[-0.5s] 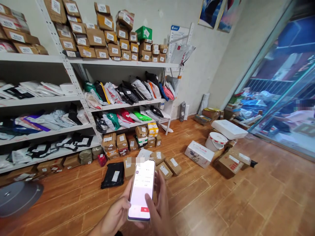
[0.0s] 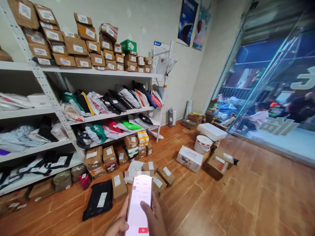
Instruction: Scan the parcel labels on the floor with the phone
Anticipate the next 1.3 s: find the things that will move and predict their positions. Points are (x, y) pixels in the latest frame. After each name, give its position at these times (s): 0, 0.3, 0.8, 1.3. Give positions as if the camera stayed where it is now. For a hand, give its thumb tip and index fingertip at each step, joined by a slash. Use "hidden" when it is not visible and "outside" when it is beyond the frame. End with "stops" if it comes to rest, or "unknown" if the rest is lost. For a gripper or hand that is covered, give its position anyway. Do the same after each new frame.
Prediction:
smartphone: (140, 206) (146, 173) (154, 144) (169, 138)
left hand: (126, 222)/(133, 190) (137, 180)/(140, 163) (145, 147)/(151, 141) (165, 140)/(163, 137)
right hand: (143, 198)/(143, 188) (148, 168)/(148, 163) (154, 143)/(155, 142) (171, 134)/(169, 135)

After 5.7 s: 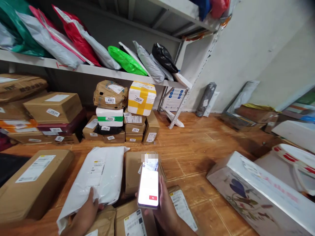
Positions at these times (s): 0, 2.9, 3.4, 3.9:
smartphone: (149, 181) (73, 217) (76, 189) (76, 190)
left hand: (95, 196)/(90, 188) (55, 192)/(61, 186) outside unknown
right hand: (159, 176)/(144, 175) (89, 209)/(80, 208) (89, 178)/(85, 176) (89, 179)/(85, 176)

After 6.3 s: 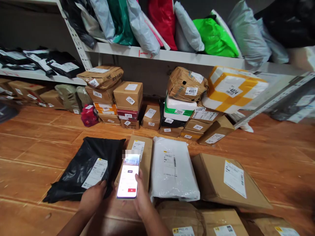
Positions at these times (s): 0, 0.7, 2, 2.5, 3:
smartphone: (129, 175) (131, 163) (140, 179) (141, 181) (150, 183)
right hand: (136, 174)/(135, 165) (139, 160)/(136, 154) (139, 201)/(147, 166) (140, 204)/(146, 169) (149, 202)/(155, 169)

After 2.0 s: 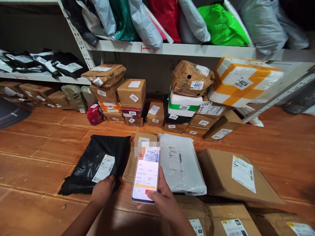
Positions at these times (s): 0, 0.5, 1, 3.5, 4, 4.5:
smartphone: (147, 174) (147, 176) (156, 177) (97, 189) (99, 193) (142, 188)
black plastic mailer: (97, 165) (97, 165) (97, 164) (94, 158) stops
right hand: (146, 194)/(153, 162) (148, 197)/(152, 164) (156, 195)/(161, 164) (109, 182)/(108, 172) (94, 216)/(110, 179) (141, 207)/(149, 176)

